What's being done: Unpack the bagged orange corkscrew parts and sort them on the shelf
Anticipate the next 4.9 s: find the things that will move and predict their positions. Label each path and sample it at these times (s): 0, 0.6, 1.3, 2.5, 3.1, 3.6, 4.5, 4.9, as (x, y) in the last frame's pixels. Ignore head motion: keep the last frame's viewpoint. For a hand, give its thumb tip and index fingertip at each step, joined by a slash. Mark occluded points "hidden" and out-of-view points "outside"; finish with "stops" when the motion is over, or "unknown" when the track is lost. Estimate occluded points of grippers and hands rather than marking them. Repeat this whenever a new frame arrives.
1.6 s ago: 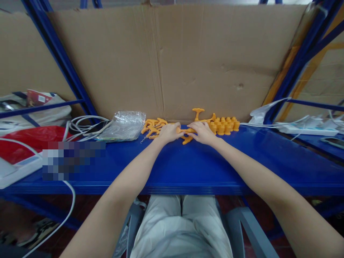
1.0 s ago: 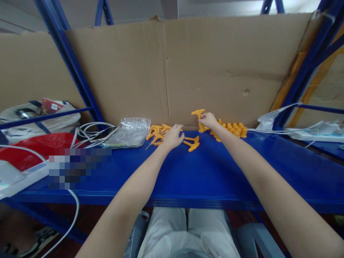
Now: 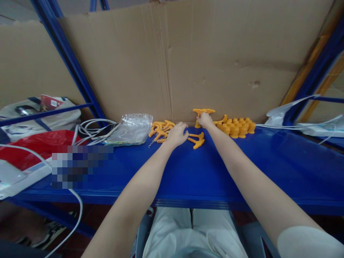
orange T-handle corkscrew: (196, 142) (196, 142) (196, 142) (193, 131) (199, 136) (193, 132) (188, 133) (184, 131)
orange plastic cap: hidden hidden hidden (222, 135) (216, 136) (214, 136) (210, 137) (210, 136)
left hand: (185, 130)/(188, 129) (185, 131)/(188, 129) (188, 136)/(191, 136) (199, 132)/(193, 130) (200, 143)/(199, 137) (191, 136)/(195, 125) (190, 133)/(190, 135) (188, 134)/(188, 133)
right hand: (197, 117)/(198, 117) (198, 117)/(200, 116) (201, 118)/(202, 123) (219, 129)/(217, 130) (213, 132)/(209, 128) (212, 138)/(210, 130) (213, 138)/(206, 136) (212, 138)/(207, 137)

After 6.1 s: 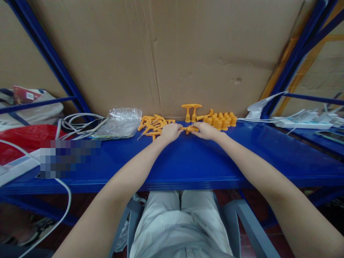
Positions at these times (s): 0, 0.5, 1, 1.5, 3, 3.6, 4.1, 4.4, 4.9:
left hand: (181, 130)/(181, 128) (175, 132)/(178, 127) (177, 130)/(178, 128) stops
right hand: (192, 132)/(189, 129) (191, 133)/(187, 129) (192, 132)/(188, 128) (193, 129)/(189, 126) (192, 128)/(192, 123) (192, 122)/(193, 128) (190, 125)/(193, 132) stops

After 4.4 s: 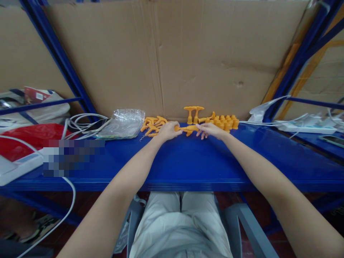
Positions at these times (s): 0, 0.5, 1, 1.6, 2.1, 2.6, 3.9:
orange T-handle corkscrew: (181, 129) (181, 129) (181, 129) (181, 129) (182, 129) (188, 125) (194, 124)
orange plastic cap: (193, 128) (193, 128) (193, 128) (193, 129) (192, 129) (193, 127) (185, 121)
left hand: (181, 130)/(178, 129) (181, 130)/(179, 128) (181, 131)/(179, 129) (181, 131)/(179, 129) (180, 130)/(179, 126) (183, 130)/(186, 119) (184, 134)/(189, 131)
right hand: (193, 126)/(194, 132) (194, 127)/(193, 130) (193, 125)/(196, 132) (193, 123)/(196, 134) (188, 131)/(186, 129) (193, 130)/(189, 132) (186, 118)/(181, 115)

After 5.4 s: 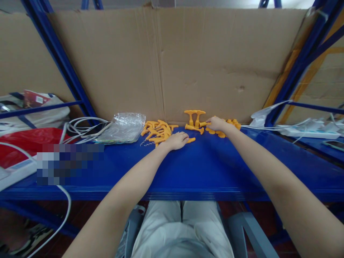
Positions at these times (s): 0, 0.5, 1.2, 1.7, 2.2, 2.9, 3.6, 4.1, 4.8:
orange T-handle corkscrew: (188, 140) (184, 139) (185, 141) (185, 138) (185, 138) (185, 134) stops
orange plastic cap: hidden (211, 131) (211, 136) (205, 134) (206, 133) (198, 133) stops
left hand: (187, 139)/(188, 140) (185, 140)/(185, 140) (182, 144)/(179, 143) (181, 141)/(180, 138) (181, 141)/(180, 138) (181, 137)/(183, 133) stops
right hand: (206, 126)/(203, 124) (211, 131)/(206, 129) (208, 133)/(210, 130) (206, 136)/(201, 133) (205, 135)/(200, 131) (197, 135)/(190, 129) (197, 133)/(198, 130) (197, 131)/(199, 130) (199, 124)/(202, 135)

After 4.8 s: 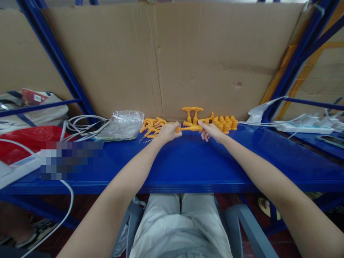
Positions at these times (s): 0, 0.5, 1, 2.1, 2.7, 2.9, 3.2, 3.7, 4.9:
orange T-handle corkscrew: (182, 129) (181, 129) (181, 129) (181, 128) (182, 129) (182, 128) (182, 128) (183, 128) (189, 121)
right hand: (196, 120)/(199, 132) (194, 126)/(197, 131) (196, 121)/(198, 133) (195, 123)/(198, 132) (194, 125)/(198, 132) (195, 121)/(199, 133) (195, 120)/(199, 133) (195, 119)/(200, 131) (194, 133)/(189, 129)

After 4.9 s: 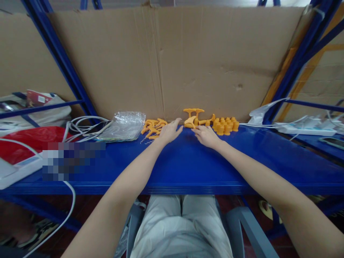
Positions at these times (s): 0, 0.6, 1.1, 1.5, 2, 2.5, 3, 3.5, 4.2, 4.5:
orange T-handle corkscrew: (190, 123) (188, 115) (181, 113) stops
orange plastic cap: (195, 128) (190, 127) (180, 123) stops
orange T-handle corkscrew: hidden (170, 139) (172, 139) (173, 139) (172, 140) (173, 139) (173, 139) (178, 141) (184, 139) (184, 138)
orange plastic cap: hidden hidden hidden hidden hidden (221, 126) (221, 127) (212, 130) (201, 135) (202, 133)
left hand: (181, 127)/(181, 122) (174, 134)/(172, 134) (176, 135)/(173, 135) (176, 135)/(173, 135) (176, 135)/(173, 134) (176, 134)/(175, 134) (172, 140)/(176, 135) (176, 137)/(181, 136) (182, 139)/(180, 139) (182, 138)/(179, 139)
right hand: (195, 134)/(190, 131) (186, 125)/(184, 121) (181, 120)/(178, 118) (184, 123)/(180, 117) (186, 123)/(182, 121) (219, 121)/(218, 121) (220, 126)/(220, 125) unknown

